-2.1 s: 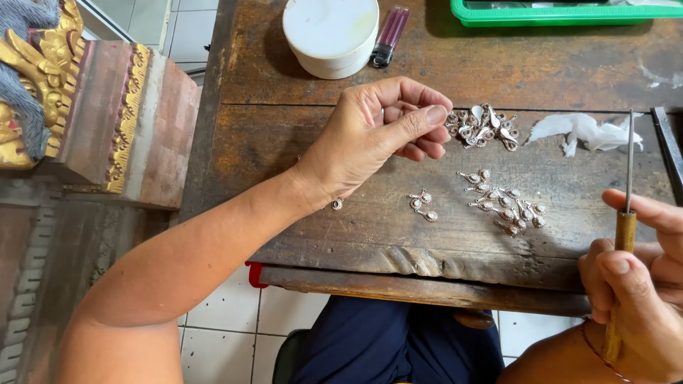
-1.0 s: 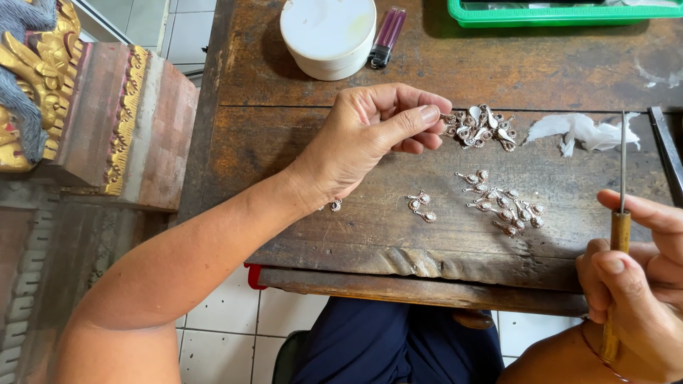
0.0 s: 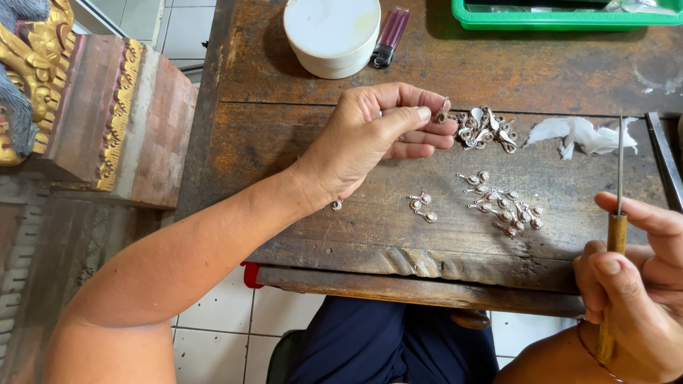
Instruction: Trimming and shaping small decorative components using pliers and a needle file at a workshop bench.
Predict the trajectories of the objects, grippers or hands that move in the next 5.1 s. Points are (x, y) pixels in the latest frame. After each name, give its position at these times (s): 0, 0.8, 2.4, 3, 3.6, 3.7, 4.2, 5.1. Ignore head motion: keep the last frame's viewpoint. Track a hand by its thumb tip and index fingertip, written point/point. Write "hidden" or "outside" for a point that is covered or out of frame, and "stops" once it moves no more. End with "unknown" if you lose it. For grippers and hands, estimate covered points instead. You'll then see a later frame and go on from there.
needle file with wooden handle: (617, 237) (619, 237) (606, 236) (475, 322) (479, 341) (470, 326) (460, 306) (500, 299)
small silver teardrop ornament: (442, 111) (454, 122) hidden (433, 282) (440, 288) (439, 290) (441, 289) (459, 311)
left hand: (428, 109)/(446, 110) (449, 132)/(450, 120) (439, 198)/(424, 215) (432, 292)/(429, 291) (435, 295)/(434, 298) (434, 295)/(435, 296) (434, 293)/(436, 296) (456, 327)/(457, 332)
right hand: (610, 257)/(619, 199) (615, 258)/(617, 199) (605, 249)/(606, 200) (477, 339)/(483, 311) (477, 350)/(473, 324) (469, 338)/(465, 314) (467, 326)/(461, 304) (478, 308)/(470, 305)

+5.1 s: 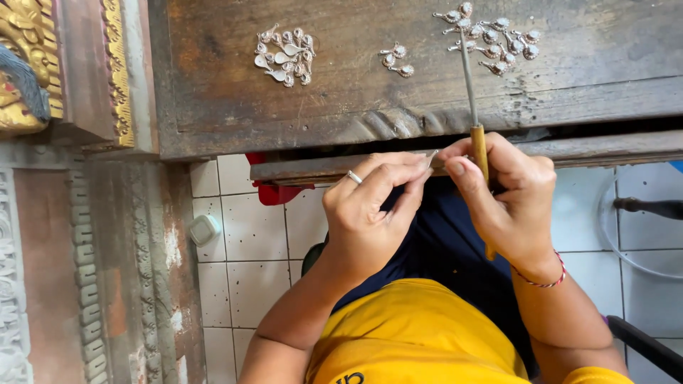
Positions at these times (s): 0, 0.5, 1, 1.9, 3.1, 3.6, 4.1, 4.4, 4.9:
needle file with wooden handle: (478, 144) (470, 144) (435, 187) (426, 169) (420, 175) (538, 99) outside outside outside
small silver teardrop ornament: (431, 159) (434, 174) (409, 145) (403, 134) (401, 135) (397, 147) (287, 41) hidden hidden
left hand: (422, 169)/(423, 171) (434, 187)/(419, 172) (399, 150)/(417, 159) (396, 140)/(405, 167) (395, 140)/(406, 168) (383, 154)/(393, 165) (297, 61)/(281, 34) (318, 54)/(325, 29) (472, 10)/outside
right hand: (454, 157)/(449, 159) (445, 159)/(448, 176) (453, 186)/(463, 146) (470, 179)/(458, 155) (465, 190)/(453, 172) (554, 116)/(567, 100) (636, 29)/(620, 55) (613, 15)/outside (620, 14)/outside

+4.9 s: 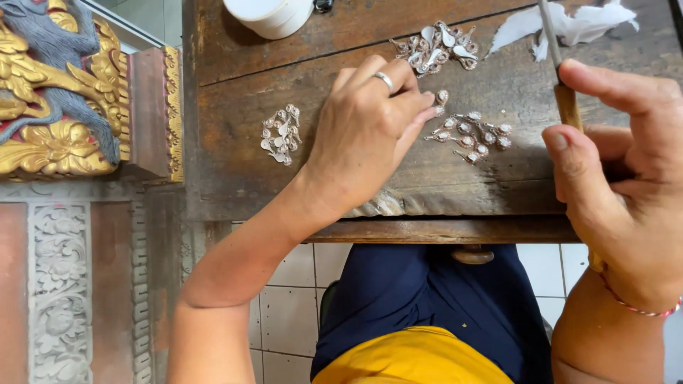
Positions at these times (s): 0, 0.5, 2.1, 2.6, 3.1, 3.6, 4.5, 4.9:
needle file with wooden handle: (569, 112) (585, 156) hidden (626, 97) stops
small silver ornament with wire stem: hidden (374, 215) (373, 222) (364, 211) (356, 216) (376, 222) (379, 237) (383, 232)
left hand: (434, 111)/(427, 103) (365, 216)/(374, 208) (363, 232)/(369, 226) (350, 220)/(363, 206) (354, 226)/(348, 210) (360, 227)/(368, 212) (373, 238)/(376, 224) (375, 233)/(379, 223)
right hand: (559, 131)/(577, 73) (529, 189)/(566, 143) (654, 70)/(644, 31) unknown

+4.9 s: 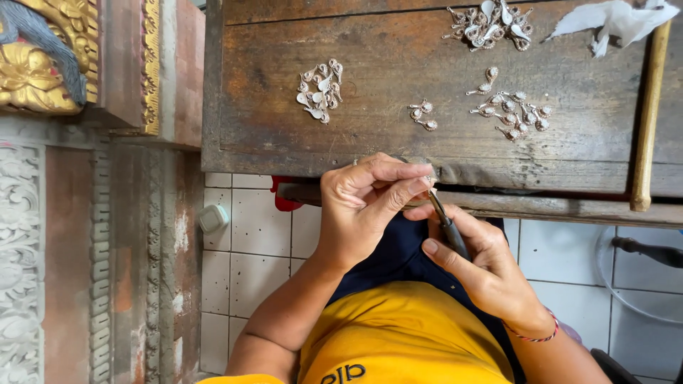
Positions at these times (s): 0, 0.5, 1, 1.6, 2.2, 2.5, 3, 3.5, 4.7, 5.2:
black-handled pliers: (451, 233) (465, 212) (470, 212) (475, 203) (479, 202) (474, 201) (475, 201) (473, 200) (477, 199) (478, 201)
small silver ornament with wire stem: (429, 182) (444, 153) (451, 153) (454, 145) (457, 144) (457, 143) (458, 142) (458, 141) (456, 143) (454, 147)
left hand: (421, 183)/(425, 174) (436, 155)/(441, 142) (442, 155)/(447, 143) (442, 148)/(447, 135) (450, 146)/(452, 135) (447, 147)/(451, 134) (448, 148)/(451, 136) stops
right hand: (425, 245)/(411, 221) (436, 226)/(420, 206) (441, 223)/(423, 202) (447, 219)/(424, 189) (447, 212)/(430, 183) (444, 212)/(428, 192) (444, 213)/(426, 191) (442, 213)/(424, 193) (447, 210)/(427, 196) (449, 206)/(432, 195)

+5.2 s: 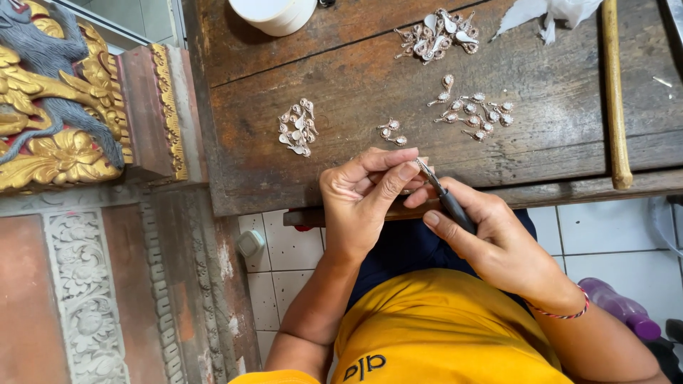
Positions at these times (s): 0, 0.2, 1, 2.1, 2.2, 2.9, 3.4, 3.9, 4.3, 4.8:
black-handled pliers: (452, 206) (485, 198) (498, 172) (455, 209) (454, 209) (444, 210) (439, 210) (434, 206) (440, 218) (446, 207)
small silver ornament with wire stem: (417, 160) (416, 162) (445, 185) (424, 168) (422, 170) (413, 172) (408, 172) (410, 168) (372, 171) (404, 178)
left hand: (410, 167)/(413, 154) (409, 168)/(411, 155) (434, 192)/(439, 178) (424, 181)/(421, 167) (420, 182)/(418, 169) (415, 185)/(408, 175) (411, 184)/(403, 175) (407, 183)/(396, 161) (362, 167)/(369, 164) (392, 172)/(399, 166)
right hand: (425, 216)/(410, 207) (445, 193)/(450, 174) (459, 180)/(459, 169) (428, 218)/(427, 213) (427, 219)/(423, 211) (417, 217)/(420, 218) (413, 214)/(420, 219) (408, 216)/(417, 223) (422, 222)/(408, 196) (455, 205)/(431, 170)

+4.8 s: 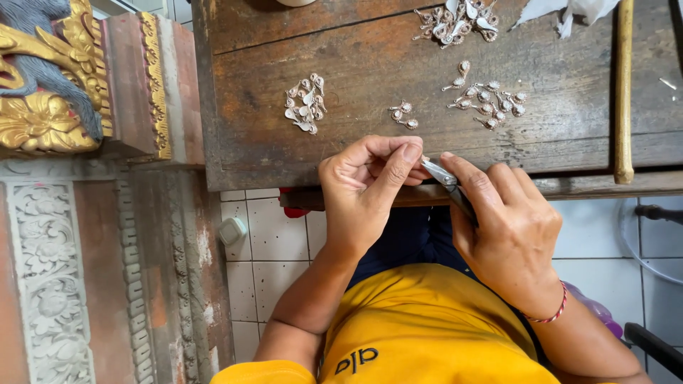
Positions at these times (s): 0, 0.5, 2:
small silver ornament with wire stem: (423, 158) (428, 157) (422, 137)
left hand: (412, 151)/(418, 147) (419, 149)/(423, 145) (417, 130)/(420, 131)

